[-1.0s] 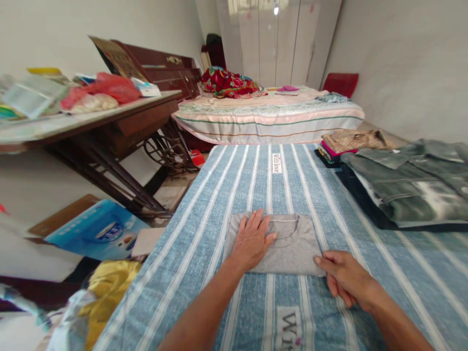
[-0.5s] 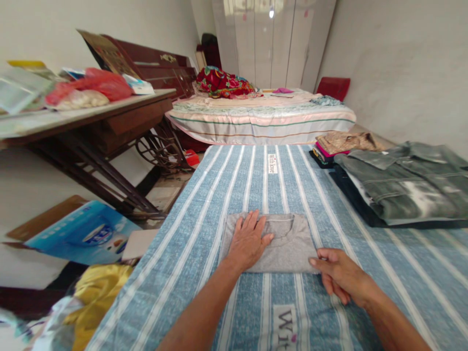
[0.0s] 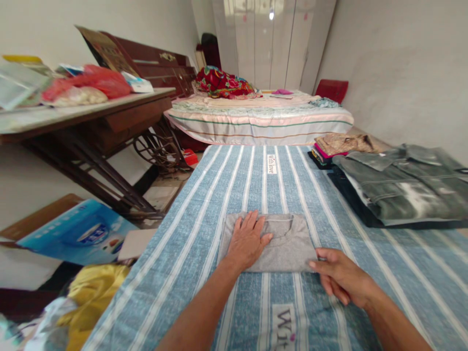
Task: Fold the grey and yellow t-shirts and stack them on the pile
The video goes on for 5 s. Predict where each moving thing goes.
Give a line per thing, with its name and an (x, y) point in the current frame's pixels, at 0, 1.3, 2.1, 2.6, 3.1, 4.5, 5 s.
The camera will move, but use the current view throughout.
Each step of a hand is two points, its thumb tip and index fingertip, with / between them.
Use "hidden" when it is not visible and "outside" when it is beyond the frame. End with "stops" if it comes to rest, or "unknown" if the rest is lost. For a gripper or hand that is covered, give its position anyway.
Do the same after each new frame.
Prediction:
left hand: (270, 235)/(265, 219) (300, 229)/(304, 223) (310, 228)/(306, 220) (311, 226)/(307, 218) (310, 224)/(305, 216) (302, 225)/(303, 222) (303, 224)/(301, 219)
right hand: (307, 261)/(308, 265) (307, 255)/(303, 261) (304, 258)/(300, 261) (305, 257)/(299, 260) (306, 257)/(306, 260) (309, 255)/(311, 263) (311, 254)/(314, 266)

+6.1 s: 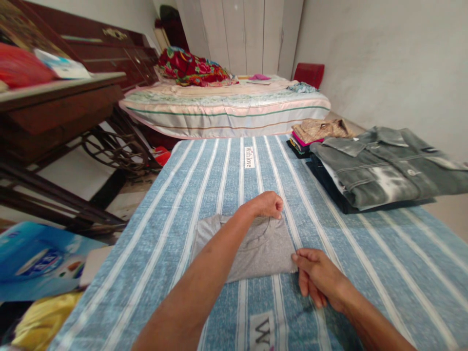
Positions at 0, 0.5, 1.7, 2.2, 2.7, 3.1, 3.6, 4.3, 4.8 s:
left hand: (278, 219)/(278, 215) (278, 220)/(280, 213) (224, 256)/(217, 234) (224, 256)/(217, 234) (223, 255)/(217, 235) (240, 245)/(226, 225) (242, 246)/(225, 226) unknown
right hand: (290, 256)/(294, 268) (296, 254)/(295, 255) (262, 252)/(271, 225) (262, 252)/(271, 225) (261, 251)/(271, 224) (254, 252)/(264, 223) (250, 255)/(263, 225) (250, 255)/(263, 225) unknown

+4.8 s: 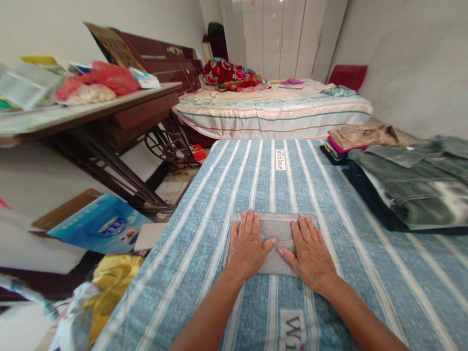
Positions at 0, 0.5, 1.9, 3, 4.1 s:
left hand: (273, 239)/(257, 218) (273, 238)/(257, 218) (273, 238)/(257, 217) (229, 220)/(228, 214) (238, 214)/(233, 221)

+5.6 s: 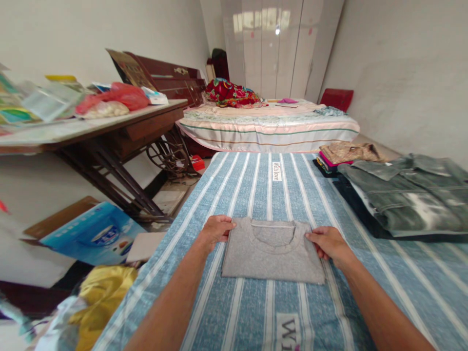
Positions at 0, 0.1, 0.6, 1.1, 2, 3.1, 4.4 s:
left hand: (239, 224)/(234, 222) (239, 224)/(234, 223) (240, 230)/(238, 227) (240, 238)/(240, 224) (239, 235)/(235, 235) stops

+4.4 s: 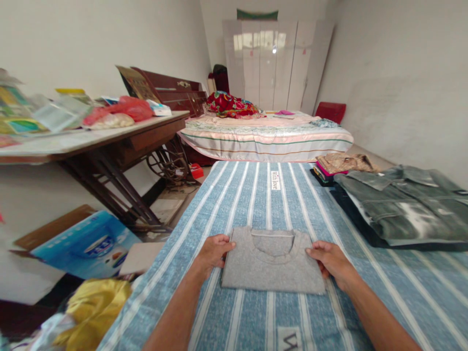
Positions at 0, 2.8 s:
grey t-shirt: (272, 260) (342, 153)
left hand: (238, 244)/(233, 244) (320, 157)/(318, 157)
right hand: (305, 250)/(310, 255) (359, 145)/(361, 142)

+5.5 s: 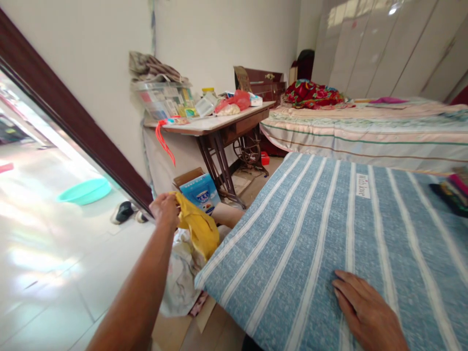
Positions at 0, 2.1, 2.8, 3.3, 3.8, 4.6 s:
yellow t-shirt: (197, 226) (322, 246) (336, 243) (345, 268) (356, 291) (339, 291)
left hand: (174, 189)/(174, 188) (307, 202)/(298, 212) (271, 185)/(271, 187) (260, 222)/(254, 224) (246, 226)/(244, 227) (304, 229)/(306, 229)
right hand: (338, 297)/(332, 285) (407, 242)/(407, 234) outside outside outside (440, 300)/(435, 295)

